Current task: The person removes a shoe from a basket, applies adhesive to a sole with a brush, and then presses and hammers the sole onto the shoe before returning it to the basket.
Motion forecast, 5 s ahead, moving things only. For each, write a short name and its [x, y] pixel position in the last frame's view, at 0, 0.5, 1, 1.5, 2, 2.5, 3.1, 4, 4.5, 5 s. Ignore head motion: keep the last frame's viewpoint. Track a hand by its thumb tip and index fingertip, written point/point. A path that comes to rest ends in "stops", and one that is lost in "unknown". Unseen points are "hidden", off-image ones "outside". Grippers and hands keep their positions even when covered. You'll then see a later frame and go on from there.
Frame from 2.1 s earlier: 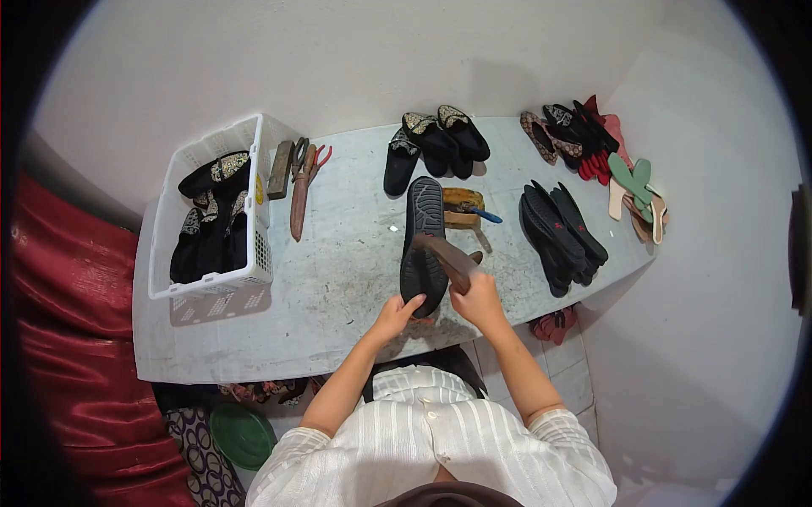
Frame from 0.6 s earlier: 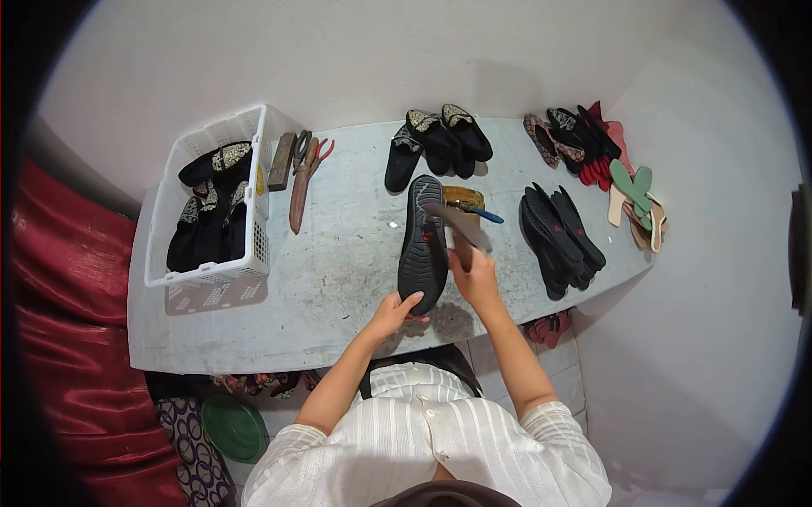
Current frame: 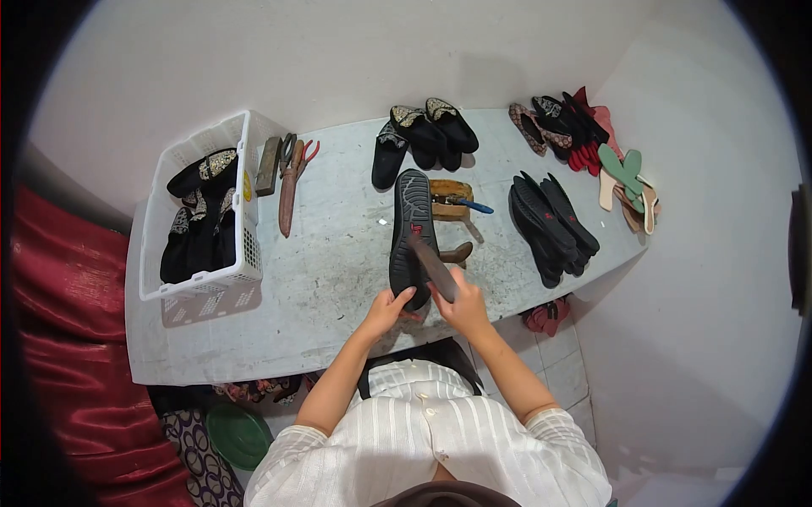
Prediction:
hammer with wooden handle: [440, 278] [439, 311] [439, 279] [442, 240] [448, 208] [466, 261] [440, 295] [458, 312] [464, 296] [443, 237]
right hand: [433, 286]/[443, 272] [432, 317]/[443, 303] [431, 291]/[444, 279] [428, 254]/[444, 245] [433, 216]/[444, 209] [448, 276]/[456, 261] [431, 311]/[441, 296] [446, 319]/[454, 307] [453, 312]/[460, 289] [439, 250]/[447, 233]

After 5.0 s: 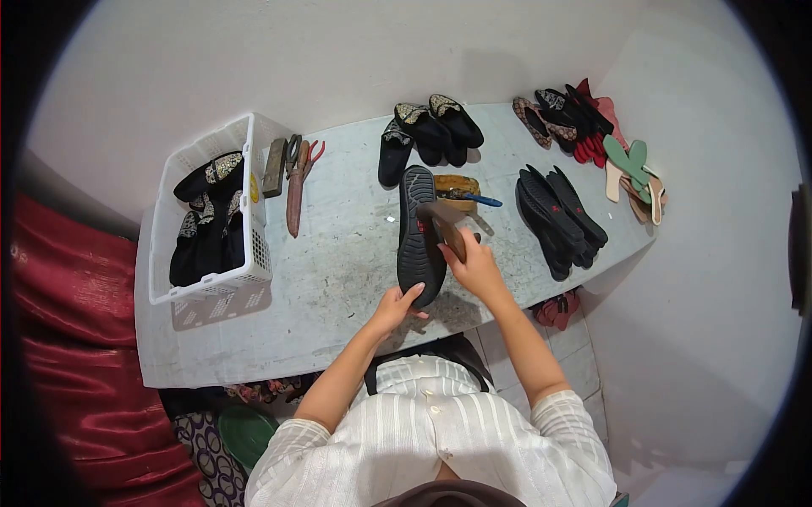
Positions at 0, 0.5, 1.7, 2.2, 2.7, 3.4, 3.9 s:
hammer with wooden handle: [450, 232] [454, 194] [469, 208] [455, 225] [445, 271] [448, 285] [455, 282]
right hand: [447, 244]/[455, 227] [438, 207]/[449, 198] [448, 219]/[460, 204] [446, 242]/[456, 229] [440, 287]/[452, 272] [442, 302]/[450, 284] [441, 299]/[446, 274]

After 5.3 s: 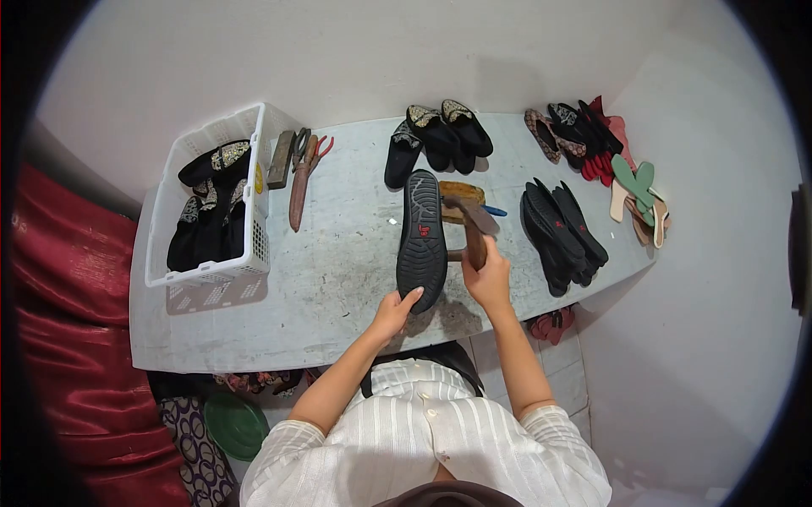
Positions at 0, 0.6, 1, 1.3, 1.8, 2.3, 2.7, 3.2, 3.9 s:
hammer with wooden handle: [475, 234] [467, 301] [464, 319] [442, 308] [445, 252] [451, 207] [459, 255] [516, 260] [510, 271]
left hand: [421, 289]/[417, 308] [420, 286]/[422, 299] [421, 289]/[411, 309] [417, 289]/[417, 306] [421, 286]/[415, 306] [420, 288]/[412, 308] [420, 288]/[410, 308] [419, 288]/[415, 307] [391, 240]/[391, 239]
right hand: [466, 256]/[476, 234] [470, 318]/[471, 302] [461, 329]/[462, 316] [448, 322]/[447, 307] [449, 271]/[451, 250] [455, 227]/[458, 204] [459, 274]/[460, 253] [503, 279]/[512, 270] [477, 260]/[493, 251]

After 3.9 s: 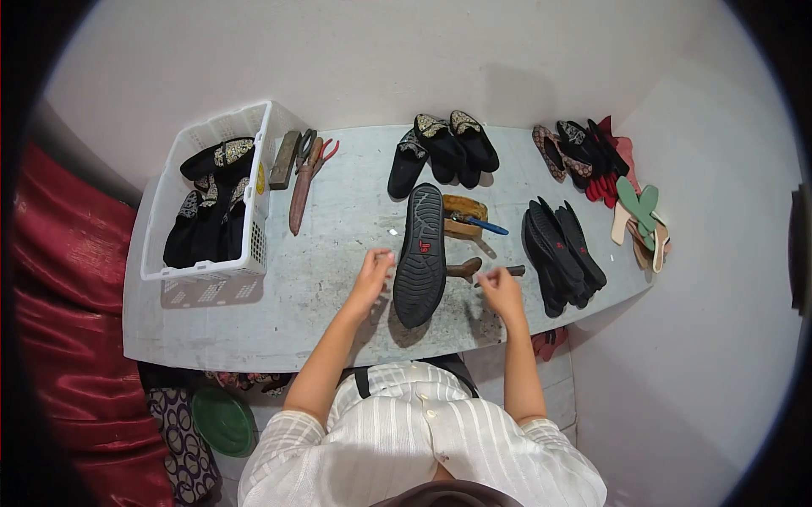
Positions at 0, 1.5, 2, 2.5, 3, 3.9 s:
black shoe with ribbed sole and red logo: [420, 255] [421, 226] [347, 267] [316, 297] [191, 227] [211, 210]
left hand: [390, 254]/[391, 252] [417, 145]/[420, 142] [305, 193]/[305, 181] [263, 244]/[262, 235] [172, 238]/[158, 218] [207, 246]/[205, 219]
right hand: [476, 278]/[492, 270] [428, 240]/[429, 217] [368, 299]/[361, 247] [344, 326]/[341, 291] [253, 236]/[249, 206] [237, 182]/[225, 181]

